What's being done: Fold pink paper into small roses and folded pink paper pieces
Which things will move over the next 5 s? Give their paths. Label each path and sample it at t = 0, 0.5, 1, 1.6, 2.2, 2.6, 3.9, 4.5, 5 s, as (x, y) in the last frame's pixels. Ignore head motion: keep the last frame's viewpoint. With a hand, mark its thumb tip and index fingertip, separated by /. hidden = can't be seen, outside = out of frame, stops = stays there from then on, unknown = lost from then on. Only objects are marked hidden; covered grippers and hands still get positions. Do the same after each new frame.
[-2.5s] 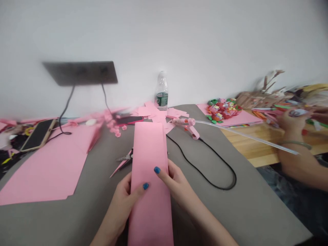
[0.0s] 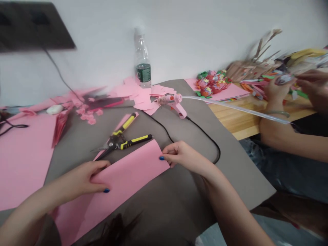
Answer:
pink paper sheet: (115, 184) (125, 180) (133, 171) (135, 161) (139, 160) (139, 160) (144, 172) stops
right hand: (158, 158)/(163, 163) (161, 157)/(166, 162) (171, 152)/(179, 159) (172, 149)/(177, 151) (173, 149)/(176, 149) (174, 150)/(177, 151) (179, 162)/(182, 153) (178, 161)/(182, 154) (178, 161)/(181, 156)

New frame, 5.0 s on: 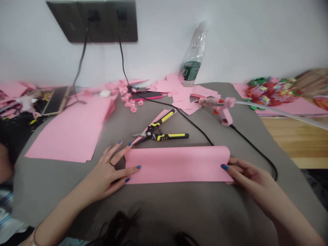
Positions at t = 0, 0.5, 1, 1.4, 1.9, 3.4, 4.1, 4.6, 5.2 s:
left hand: (122, 171)/(140, 169) (129, 171)/(139, 168) (129, 171)/(139, 168) (129, 171)/(138, 168) (129, 171)/(138, 166) (129, 168)/(139, 168) (146, 168)/(162, 160) (148, 167)/(159, 160) (148, 167)/(155, 161)
right hand: (222, 166)/(219, 162) (222, 165)/(220, 169) (222, 163)/(227, 174) (220, 166)/(220, 170) (220, 166)/(220, 170) (221, 170)/(221, 172) (219, 173)/(222, 179) (197, 167)/(190, 162) (182, 168)/(174, 151)

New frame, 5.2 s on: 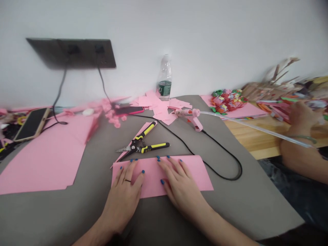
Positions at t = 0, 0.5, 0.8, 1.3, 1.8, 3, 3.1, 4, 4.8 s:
pink paper sheet: (158, 177) (160, 177) (161, 176) (163, 176) (162, 187) (156, 191) (156, 192) (158, 191) (158, 188)
left hand: (135, 182)/(142, 175) (131, 184)/(142, 174) (130, 190)/(141, 173) (141, 183)/(139, 171) (137, 195)/(143, 174) (114, 207)/(120, 185) (114, 207)/(119, 185) (117, 218)/(122, 192) (138, 191)/(152, 185)
right hand: (167, 177)/(158, 161) (195, 171)/(191, 155) (194, 171)/(191, 156) (194, 172)/(189, 157) (197, 175)/(190, 161) (183, 180)/(177, 161) (190, 179)/(187, 159) (208, 193)/(199, 191) (180, 149)/(178, 154)

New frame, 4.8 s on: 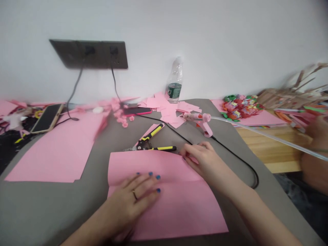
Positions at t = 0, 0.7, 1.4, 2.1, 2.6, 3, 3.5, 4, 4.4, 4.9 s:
pink paper sheet: (163, 191) (169, 206) (169, 210) stops
left hand: (142, 192)/(157, 188) (165, 231)/(174, 211) (140, 202)/(154, 187) (141, 202)/(155, 191) (144, 206)/(155, 193) (144, 209)/(155, 193) (145, 209)/(155, 194) (148, 209)/(156, 193) (153, 208)/(157, 192) (157, 197)/(156, 194)
right hand: (187, 154)/(185, 159) (173, 182)/(161, 170) (171, 199)/(157, 181) (175, 204)/(160, 191) (176, 205)/(162, 192) (176, 205)/(162, 192) (176, 204)/(163, 192) (176, 204)/(162, 192) (176, 205)/(161, 192) (173, 210)/(161, 192)

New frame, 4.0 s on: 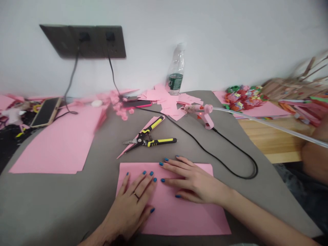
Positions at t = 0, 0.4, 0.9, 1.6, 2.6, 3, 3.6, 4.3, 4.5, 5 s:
left hand: (149, 198)/(156, 183) (154, 196)/(158, 182) (157, 186)/(157, 183) (145, 188)/(155, 180) (147, 194)/(155, 182) (148, 194)/(156, 182) stops

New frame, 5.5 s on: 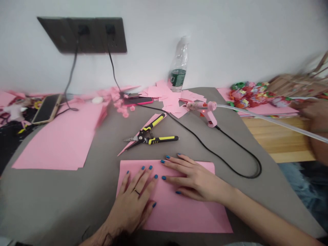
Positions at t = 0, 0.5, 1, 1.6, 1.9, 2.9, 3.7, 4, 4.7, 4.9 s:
pink paper sheet: (170, 195) (169, 195) (169, 194) (169, 194) (169, 195) (170, 200) (169, 201) (168, 201) (166, 200) (167, 204)
left hand: (149, 194)/(156, 178) (159, 186)/(160, 174) (149, 187)/(158, 175) (146, 186)/(160, 173) (146, 187)/(158, 171) (130, 168)/(137, 160) (149, 207)/(159, 187) (153, 214)/(157, 184) (129, 185)/(136, 175) (133, 184)/(138, 184)
right hand: (176, 188)/(164, 180) (175, 189)/(162, 179) (191, 182)/(178, 173) (225, 170)/(215, 165) (162, 172)/(157, 153) (206, 171)/(209, 178) (179, 204)/(168, 181) (162, 210)/(157, 184) (198, 194)/(192, 177) (194, 188)/(189, 184)

